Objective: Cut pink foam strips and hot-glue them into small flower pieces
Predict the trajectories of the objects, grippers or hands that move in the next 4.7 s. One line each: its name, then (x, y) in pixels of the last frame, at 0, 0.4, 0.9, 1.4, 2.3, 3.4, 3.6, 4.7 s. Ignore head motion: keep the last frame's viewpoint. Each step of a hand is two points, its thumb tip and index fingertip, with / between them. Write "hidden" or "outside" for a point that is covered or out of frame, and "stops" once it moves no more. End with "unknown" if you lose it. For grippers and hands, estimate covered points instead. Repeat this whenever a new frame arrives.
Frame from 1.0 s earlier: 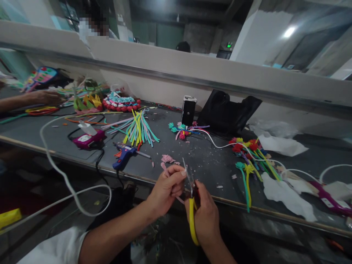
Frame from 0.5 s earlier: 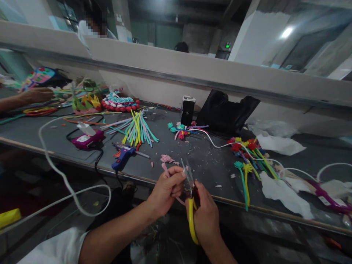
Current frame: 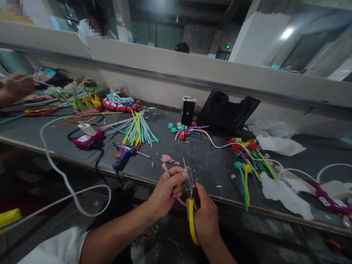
scissors with yellow and red handles: (192, 197) (192, 197) (192, 198) (193, 197) (212, 189) (189, 198) (188, 198) (195, 198)
long pink strip: (175, 188) (175, 188) (176, 189) (177, 190) (186, 191) (173, 186) (174, 186) (178, 185)
left hand: (187, 174)/(183, 176) (188, 174)/(183, 177) (188, 175)/(183, 177) (190, 177)/(186, 179) (192, 189)/(192, 194) (185, 173)/(179, 175) (186, 173)/(181, 176) (189, 174)/(184, 175)
right hand: (194, 199)/(193, 183) (192, 198)/(192, 183) (193, 199)/(190, 185) (194, 199)/(190, 186) (200, 183)/(204, 174) (188, 198)/(190, 183) (188, 198)/(189, 183) (193, 196)/(189, 188)

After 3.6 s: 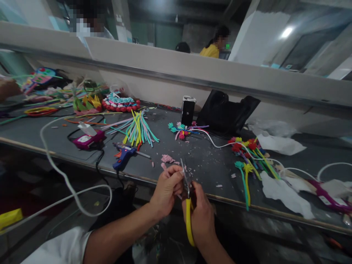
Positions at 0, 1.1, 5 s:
scissors with yellow and red handles: (189, 198) (196, 198) hidden
long pink strip: (174, 186) (178, 185) (179, 196)
left hand: (186, 173)/(181, 176) (189, 173)/(184, 175) (192, 182)/(188, 184)
right hand: (188, 198)/(190, 183) (194, 196)/(189, 188) (211, 185)/(205, 188)

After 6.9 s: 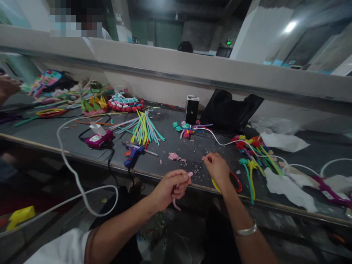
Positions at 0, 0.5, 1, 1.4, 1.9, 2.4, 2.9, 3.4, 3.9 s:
long pink strip: (178, 190) (178, 204) (187, 206) (185, 217) (171, 169) (197, 175) (201, 187) (190, 169) (191, 171)
blue hot glue gun: (135, 153) (135, 153) (133, 153) (139, 140) (202, 164) (204, 158) (222, 165) (226, 193) (226, 198)
left hand: (189, 177)/(187, 184) (185, 194)/(186, 197) (186, 206)/(188, 209) (183, 215)/(185, 218) (177, 163)/(179, 166) (199, 175)/(200, 181) (210, 182)/(211, 190) (194, 169)/(195, 174) (193, 172)/(191, 177)
right hand: (206, 157)/(205, 159) (148, 146)/(149, 145) (139, 153)/(140, 148) (147, 143)/(146, 135) (214, 172)/(214, 160) (224, 180)/(234, 155) (222, 170)/(211, 165) (218, 205)/(214, 193) (218, 207)/(214, 197)

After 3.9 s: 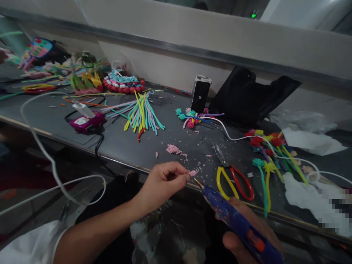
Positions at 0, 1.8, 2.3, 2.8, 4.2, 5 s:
blue hot glue gun: (239, 226) hidden (239, 223) (240, 223) (253, 213) (236, 212)

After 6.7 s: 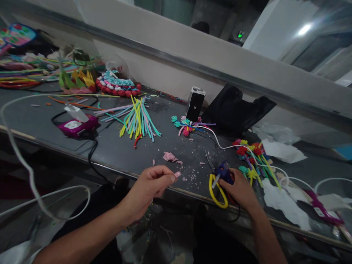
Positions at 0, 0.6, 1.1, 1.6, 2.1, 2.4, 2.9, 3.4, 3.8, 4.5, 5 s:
long pink strip: (175, 175) (177, 178) (179, 179) (182, 182) (184, 185) (184, 187) (184, 189) (184, 189) (183, 184) (177, 178) (177, 177)
blue hot glue gun: (224, 174) (224, 177) (223, 181) (223, 181) (223, 181) (223, 181) (223, 181) (223, 181) (223, 181) (226, 179) (236, 177)
small pink snippet: (202, 164) (202, 164) (201, 160) (190, 182) (189, 187) (189, 188) (189, 189) (189, 189) (189, 183) (182, 170) (182, 170)
left hand: (178, 176)/(172, 184) (180, 178)/(175, 185) (182, 179)/(177, 185) (184, 183)/(182, 188) (184, 188)/(184, 190) (183, 190)/(183, 193) (182, 192)/(184, 195) (181, 193)/(183, 195) (184, 187)/(184, 190) (179, 178)/(180, 183) (178, 178)/(180, 183)
right hand: (219, 178)/(225, 172) (210, 163)/(206, 160) (203, 163)/(201, 163) (198, 185)/(194, 185) (196, 188)/(196, 183) (195, 189)/(194, 183) (196, 189)/(193, 184) (195, 188)/(191, 182) (197, 187)/(196, 176) (225, 183)/(232, 175) (232, 178)/(235, 173)

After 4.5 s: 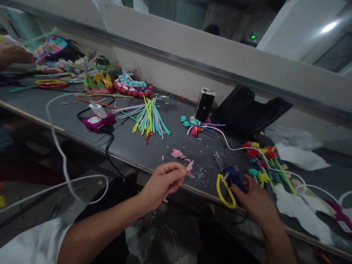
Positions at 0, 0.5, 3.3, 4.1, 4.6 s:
long pink strip: (186, 170) (186, 170) (186, 171) (184, 167) (181, 165)
blue hot glue gun: (234, 178) (246, 175) hidden (240, 185) (231, 181)
left hand: (188, 169)/(189, 175) (188, 170)/(189, 176) (187, 170)/(187, 177) (185, 167)/(183, 175) (182, 164)/(180, 172)
right hand: (233, 183)/(241, 176) (241, 177)/(245, 174) unknown

